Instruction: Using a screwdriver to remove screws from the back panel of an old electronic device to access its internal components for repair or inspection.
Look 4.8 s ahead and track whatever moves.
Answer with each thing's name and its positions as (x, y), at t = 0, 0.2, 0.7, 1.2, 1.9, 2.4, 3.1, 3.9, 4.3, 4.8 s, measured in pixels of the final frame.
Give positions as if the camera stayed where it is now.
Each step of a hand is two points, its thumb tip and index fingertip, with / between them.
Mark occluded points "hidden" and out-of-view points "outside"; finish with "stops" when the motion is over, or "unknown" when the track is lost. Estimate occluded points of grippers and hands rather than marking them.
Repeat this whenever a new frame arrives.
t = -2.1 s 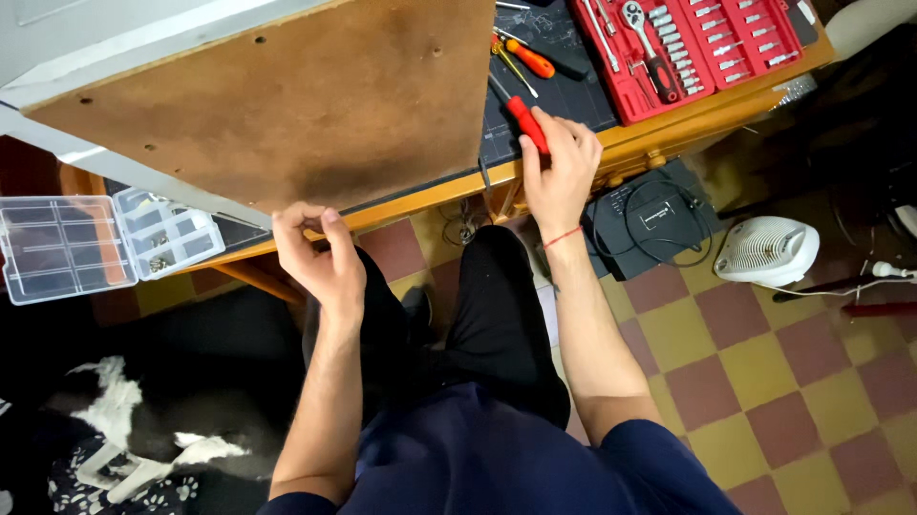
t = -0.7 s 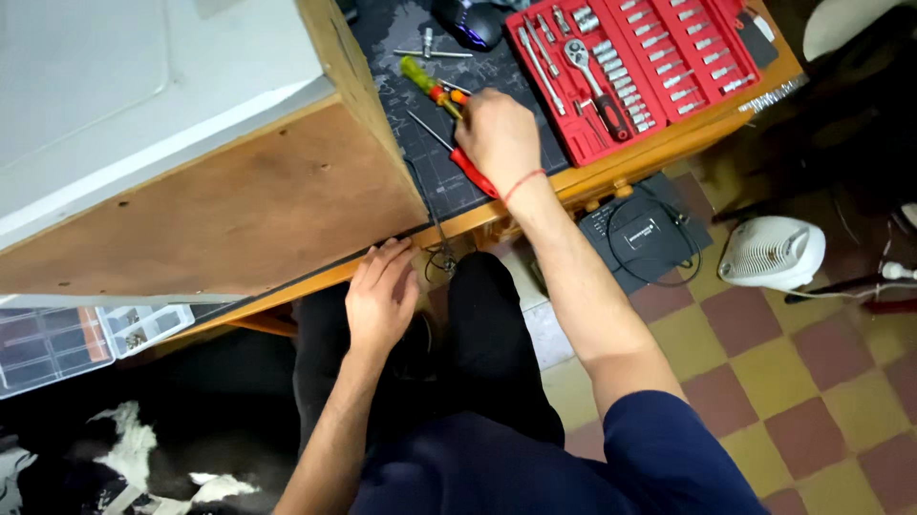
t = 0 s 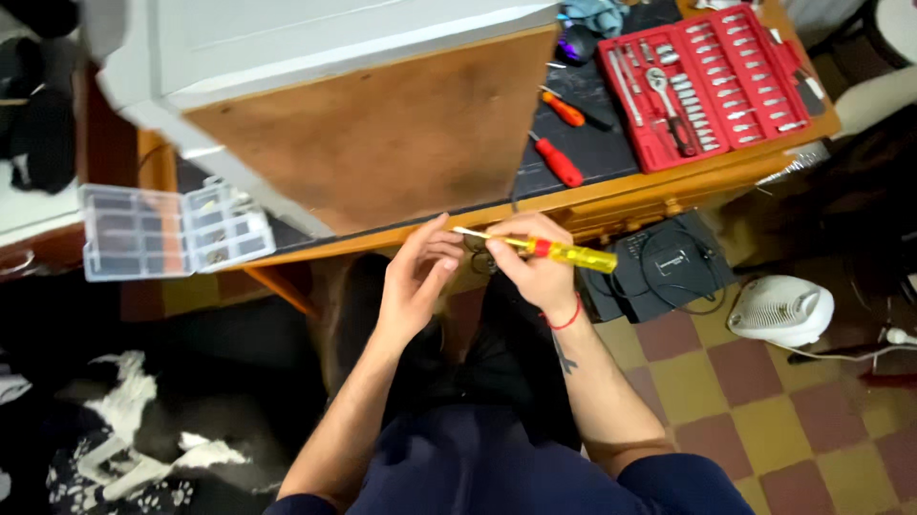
yellow-handled flathead screwdriver: (542, 249) (474, 275) (367, 281) (291, 284) (238, 257) (176, 260) (191, 269) (204, 276) (185, 250) (178, 237)
left hand: (453, 260)/(449, 221) (401, 262)/(404, 253) (313, 257)/(314, 249) (298, 252)/(314, 233) (257, 274)/(247, 251) (194, 270)/(181, 252) (214, 279)/(191, 262) (230, 283)/(206, 274) (199, 259)/(189, 242) (188, 248)/(190, 225)
right hand: (489, 240)/(494, 232) (430, 269)/(431, 259) (372, 279)/(368, 263) (321, 279)/(298, 274) (330, 251)/(289, 227) (392, 209)/(370, 178) (279, 137)/(262, 75) (250, 138)/(236, 79) (259, 139)/(235, 78) (305, 132)/(234, 79)

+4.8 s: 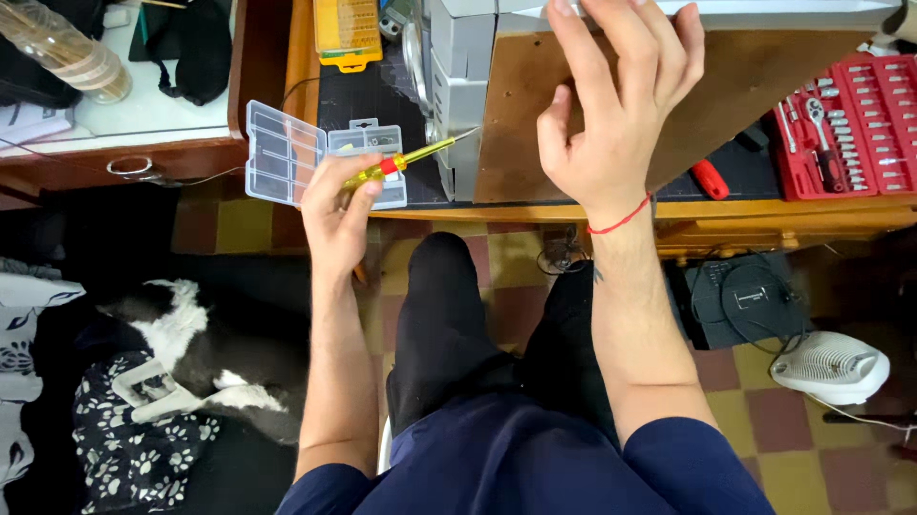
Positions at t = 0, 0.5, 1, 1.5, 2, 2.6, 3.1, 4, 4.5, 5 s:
yellow-handled flathead screwdriver: (390, 166) (430, 212) (524, 240) (575, 251) (707, 211) (743, 200) (770, 211) (838, 174) (847, 169) (851, 178)
left hand: (379, 180)/(381, 159) (420, 229)/(418, 207) (481, 234)/(496, 212) (488, 200)/(474, 151) (486, 187)/(476, 152) (501, 190)/(475, 150) (589, 160)/(603, 101) (661, 90)/(688, 31) (685, 83)/(696, 29) (675, 94)/(708, 31)
right hand: (566, 85)/(550, 14) (523, 188)/(498, 160) (525, 216)/(508, 204) (549, 232)/(537, 202) (693, 193)/(692, 149) (727, 182)/(711, 150) (755, 194)/(712, 167) (813, 153)/(748, 127) (814, 149)/(756, 131) (815, 181)/(759, 195)

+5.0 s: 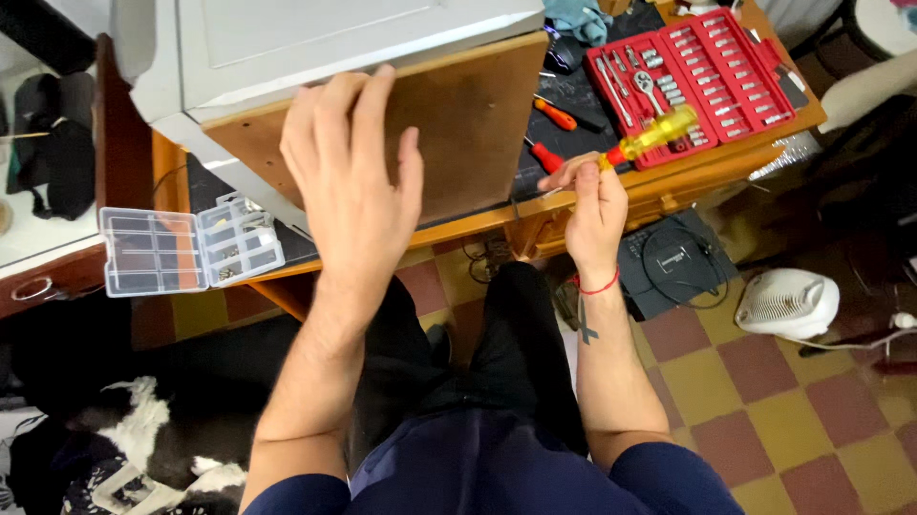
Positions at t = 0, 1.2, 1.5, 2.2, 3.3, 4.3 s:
yellow-handled flathead screwdriver: (618, 154) (593, 147) (583, 144) (556, 167) stops
wooden back panel: (408, 150) (380, 153) (380, 153) (380, 153) (402, 151) (378, 152)
left hand: (403, 128)/(383, 76) (468, 225)/(484, 211) (464, 224)/(480, 210) (339, 241)/(322, 209) (324, 229)/(266, 194) (319, 167)/(256, 113)
right hand: (590, 164)/(560, 185) (614, 185)/(601, 164) (604, 178)/(596, 158) (536, 178)/(544, 143) (490, 174)/(520, 128) (354, 141)/(360, 78)

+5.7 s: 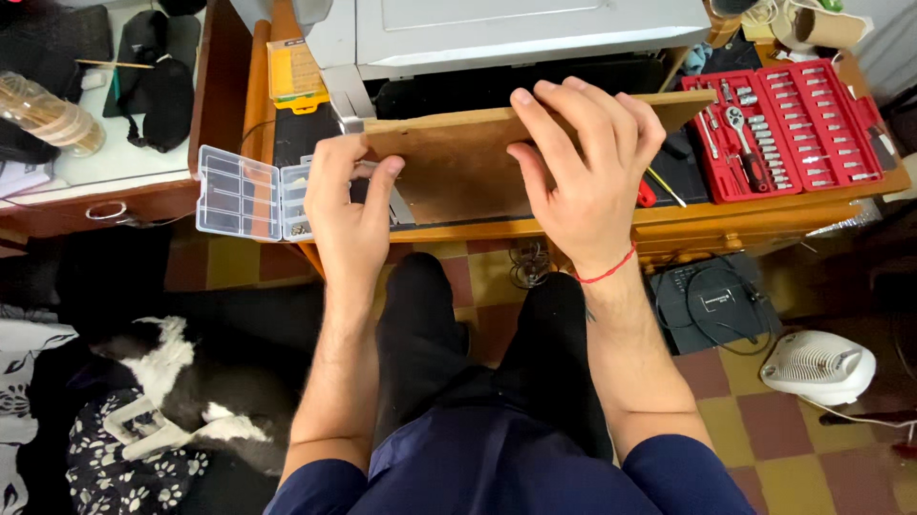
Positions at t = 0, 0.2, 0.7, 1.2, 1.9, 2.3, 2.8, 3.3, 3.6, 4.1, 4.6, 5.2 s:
wooden back panel: (494, 160) (503, 165) (522, 173) (524, 206) (533, 248) (534, 241) (529, 195) (529, 183) (536, 182) (572, 188) (554, 226) (554, 251)
left hand: (390, 159)/(382, 152) (395, 163)/(375, 153) (397, 173)/(379, 170) (382, 219)/(382, 212) (389, 268)/(394, 259) (397, 262)/(397, 244) (400, 221)/(395, 211) (398, 214)/(399, 208) (402, 220)/(402, 215) (430, 237)/(429, 234) (516, 273)/(508, 260) (538, 260)/(539, 252)
right hand: (516, 125)/(518, 98) (539, 146)/(547, 116) (558, 215)/(585, 174) (576, 265)/(604, 204) (651, 298)/(610, 256) (649, 270)/(651, 241) (611, 218)/(648, 193) (615, 196)/(625, 184) (617, 201)/(625, 191) (621, 206)/(624, 195) (564, 217)/(560, 202) (644, 268)/(713, 253)

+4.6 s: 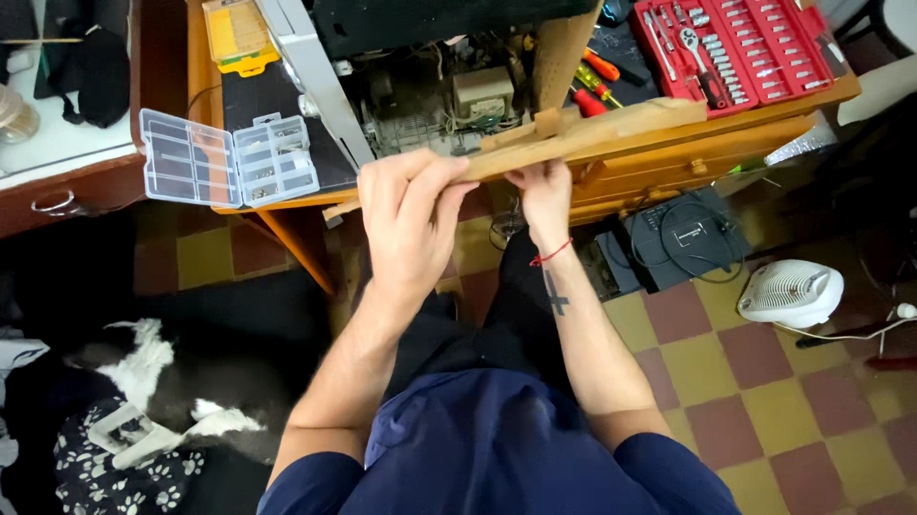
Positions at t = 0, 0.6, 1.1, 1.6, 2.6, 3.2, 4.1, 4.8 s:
wooden back panel: (516, 150) (513, 154) (518, 178) (508, 220) (495, 234) (539, 244) (706, 209) (763, 160)
left hand: (474, 177)/(463, 159) (495, 162)/(495, 152) (471, 230)/(460, 204) (358, 228)/(363, 225) (395, 255)/(387, 228) (432, 234)/(430, 202) (520, 172)/(532, 166) (574, 210)/(581, 186)
right hand: (528, 152)/(523, 138) (604, 166)/(668, 133) (575, 181)/(579, 173) (586, 241)/(579, 250) (607, 291)/(621, 266) (647, 270)/(656, 242) (797, 288)/(793, 271) (795, 267)/(795, 259)

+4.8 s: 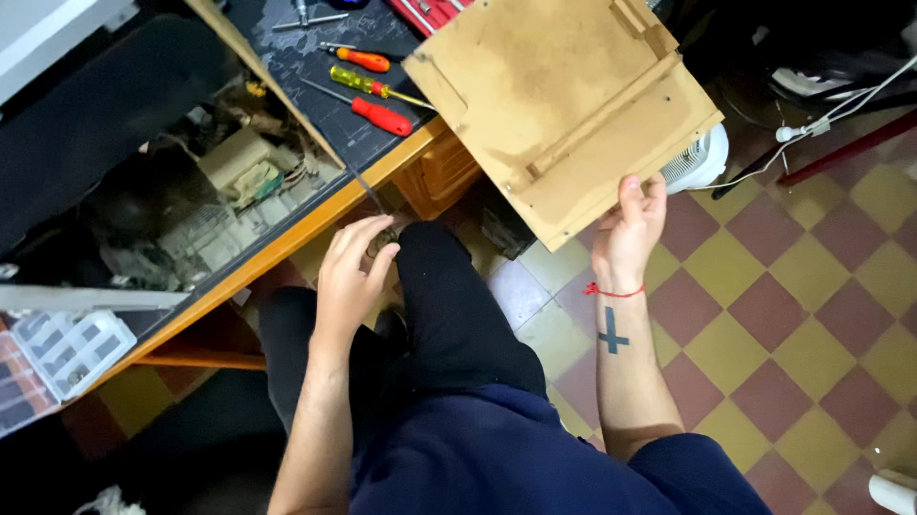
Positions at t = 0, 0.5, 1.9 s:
wooden back panel: (562, 97) (529, 13) outside
left hand: (397, 245)/(392, 218) (386, 209)/(385, 188) (383, 214)/(390, 199)
right hand: (643, 181)/(643, 169) (581, 114)/(589, 107) (587, 91)/(597, 85)

